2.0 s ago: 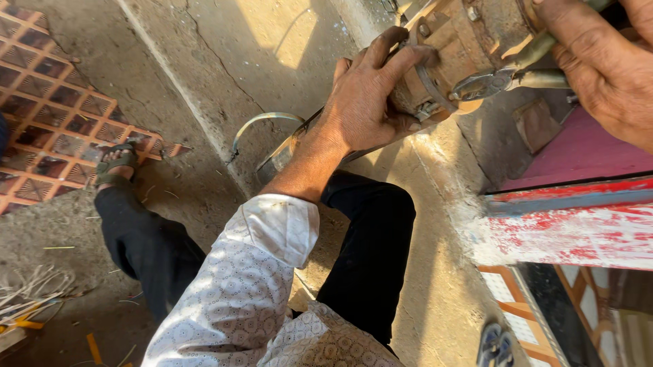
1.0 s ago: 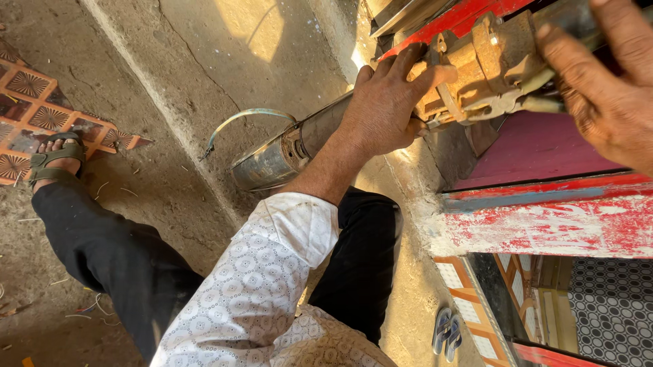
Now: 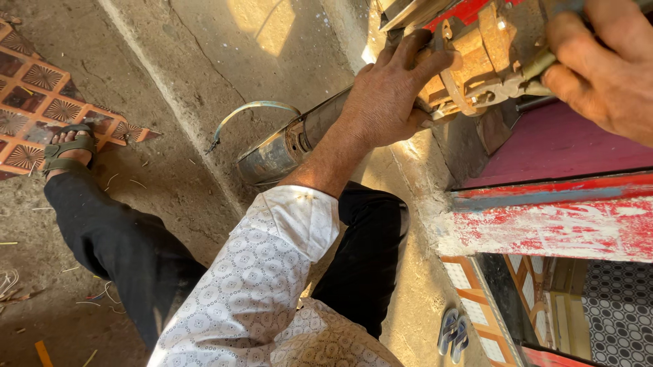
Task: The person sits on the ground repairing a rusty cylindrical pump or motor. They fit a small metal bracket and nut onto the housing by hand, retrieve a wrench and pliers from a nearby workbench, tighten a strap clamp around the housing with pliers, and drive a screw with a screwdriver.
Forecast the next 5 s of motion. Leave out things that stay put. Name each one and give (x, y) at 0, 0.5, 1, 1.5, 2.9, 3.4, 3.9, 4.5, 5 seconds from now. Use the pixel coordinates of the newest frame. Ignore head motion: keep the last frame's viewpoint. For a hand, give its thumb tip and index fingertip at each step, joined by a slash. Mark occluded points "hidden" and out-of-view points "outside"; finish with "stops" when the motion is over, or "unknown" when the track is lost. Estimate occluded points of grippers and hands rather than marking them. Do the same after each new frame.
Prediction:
dark-handled pliers: (515, 87) (516, 86) (519, 86) (498, 113) (515, 89) (508, 79) (512, 82) (507, 82) (501, 77)
left hand: (414, 118)/(453, 56) (418, 118)/(454, 56) (420, 120)/(455, 56) (417, 116)/(455, 57) (415, 120)/(451, 54) (416, 117)/(450, 53) (418, 119)/(449, 52) (405, 125)/(440, 55) (405, 124)/(439, 55)
right hand: (581, 80)/(553, 50) (576, 89)/(547, 67) (573, 85)/(545, 63) (563, 95)/(537, 75) (553, 64)/(541, 42) (550, 44)/(539, 24) (585, 61)/(579, 33) (591, 68)/(605, 39) (586, 53)/(581, 9)

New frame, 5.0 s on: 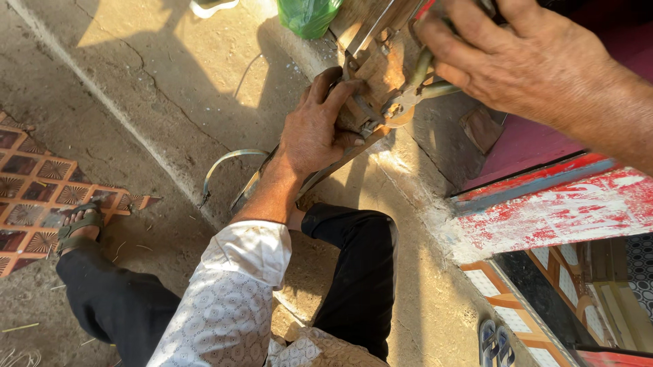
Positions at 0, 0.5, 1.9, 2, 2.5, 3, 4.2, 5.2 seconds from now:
rusty cylindrical pump: (359, 104) (358, 110) (359, 109) (361, 110) (349, 112) (351, 117) (367, 121) (350, 118)
dark-handled pliers: (410, 96) (411, 99) (447, 111) (465, 128) (426, 175) (419, 165) (359, 252) (357, 239)
left hand: (358, 149)/(365, 86) (361, 150)/(365, 87) (367, 148)/(366, 82) (367, 148)/(364, 82) (377, 149)/(362, 134) (374, 151)/(367, 136) (387, 157)/(340, 78) (366, 156)/(354, 147)
right hand: (470, 62)/(450, 31) (477, 65)/(455, 52) (502, 116)/(485, 90) (497, 153)/(490, 126) (417, 203)/(409, 205) (408, 200)/(398, 197) (347, 250)/(355, 240) (349, 250)/(353, 249)

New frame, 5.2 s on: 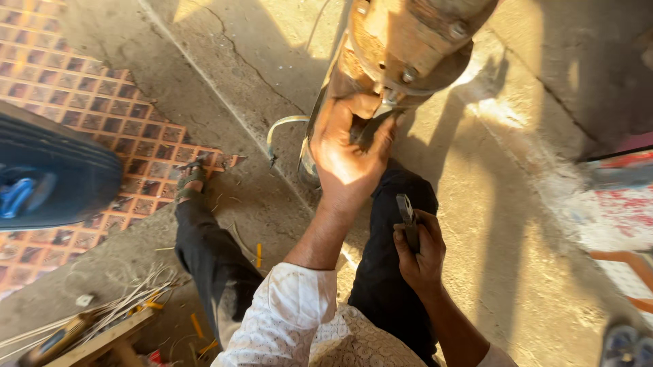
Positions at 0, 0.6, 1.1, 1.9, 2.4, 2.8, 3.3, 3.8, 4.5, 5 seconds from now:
rusty cylindrical pump: (383, 66) (391, 76) (394, 97) (396, 114) (393, 109) (390, 107) (393, 100) stops
dark-handled pliers: (407, 216) (406, 211) (381, 169) (349, 193) (350, 188) (349, 185) (350, 186) (356, 183) (350, 179) (351, 183)
left hand: (396, 120)/(375, 111) (391, 135)/(330, 37) (370, 133)/(339, 49) (369, 137)/(351, 65) (358, 139)/(342, 65) (358, 139)/(336, 57) (345, 160)/(311, 157) (353, 172)/(354, 187) (362, 163)/(364, 171) (362, 163)/(362, 181)
right hand: (395, 229)/(401, 227) (400, 224)/(408, 221) (394, 194)/(395, 183) (376, 205)/(358, 216) (376, 195)/(361, 208) (377, 201)/(355, 202) (374, 208)/(354, 200) (371, 209)/(374, 175) (366, 217)/(373, 183) (356, 220)/(372, 193)

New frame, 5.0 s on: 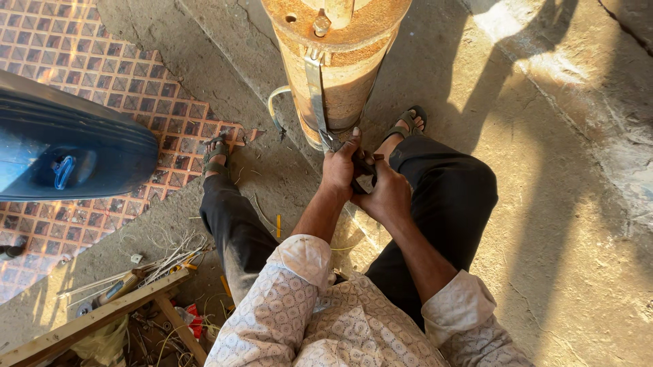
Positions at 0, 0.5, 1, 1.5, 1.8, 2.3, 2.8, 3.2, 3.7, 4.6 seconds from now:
rusty cylindrical pump: (335, 53) (335, 53) (335, 53) (346, 46) (346, 47) (343, 43) (341, 33) (349, 32) stops
left hand: (356, 130)/(358, 150) (359, 131)/(352, 141) (315, 100)/(238, 24) (315, 93)/(329, 38) (318, 91)/(308, 25) (324, 86)/(304, 16) (319, 84)/(303, 5) (332, 26)/(312, 15) (331, 72)/(315, 19) (342, 71)/(323, 4)
right hand: (350, 191)/(369, 163) (356, 189)/(373, 152) (362, 188)/(379, 147) (367, 181)/(383, 139) (373, 177)/(381, 143) (360, 173)/(372, 138) (339, 188)/(359, 150) (343, 183)/(360, 147) (351, 170)/(367, 135) (353, 175)/(370, 138)

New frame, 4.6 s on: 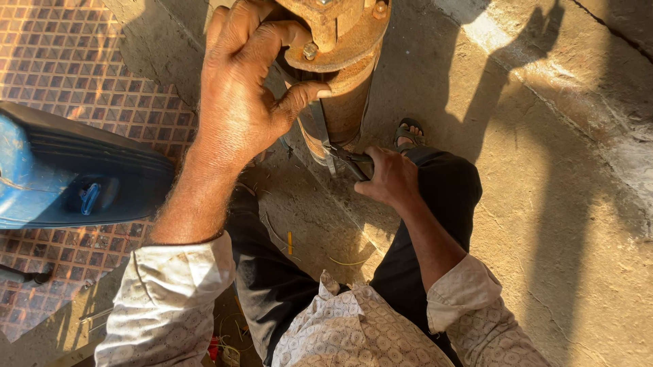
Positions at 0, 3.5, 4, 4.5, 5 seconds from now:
rusty cylindrical pump: (335, 59) (297, 39) stops
dark-handled pliers: (345, 156) (351, 160) (343, 149) (335, 151) (324, 150)
red-handled screwdriver: hidden hidden (441, 174) (445, 98) (432, 87)
right hand: (355, 188)/(369, 152) (364, 186)/(370, 153) (374, 170)/(388, 137) (364, 164)/(376, 137) (358, 166)/(369, 142)

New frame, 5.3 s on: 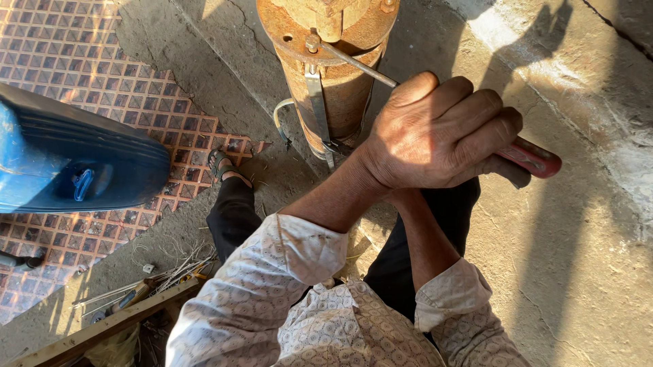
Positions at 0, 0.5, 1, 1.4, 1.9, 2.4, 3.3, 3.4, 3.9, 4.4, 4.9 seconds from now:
dark-handled pliers: (338, 148) (334, 145) (338, 148) (334, 145) (335, 142) (338, 145) hidden hidden hidden (477, 236) (406, 284)
red-handled screwdriver: (444, 107) (452, 73) (442, 91) (443, 84) (424, 112) (419, 130) (389, 151) (380, 154) (383, 149) (390, 151) (394, 145)
left hand: (516, 174)/(510, 122) (562, 124)/(514, 82) (530, 155)/(511, 100) (553, 149)/(502, 103) (520, 198)/(465, 141) (505, 231)/(479, 172) (461, 278)/(429, 197) (432, 287)/(411, 204) (437, 280)/(415, 204) (433, 291)/(424, 209) (442, 291)/(424, 201)
right hand: (364, 163)/(374, 141) (365, 161)/(375, 141) (365, 162)/(374, 143) (364, 159)/(373, 142) (368, 153)/(376, 136) (392, 170)/(402, 155) (383, 202)/(389, 187) (377, 210)/(382, 196) (373, 207)/(377, 194) (456, 241)/(458, 227) (425, 292)/(431, 273)

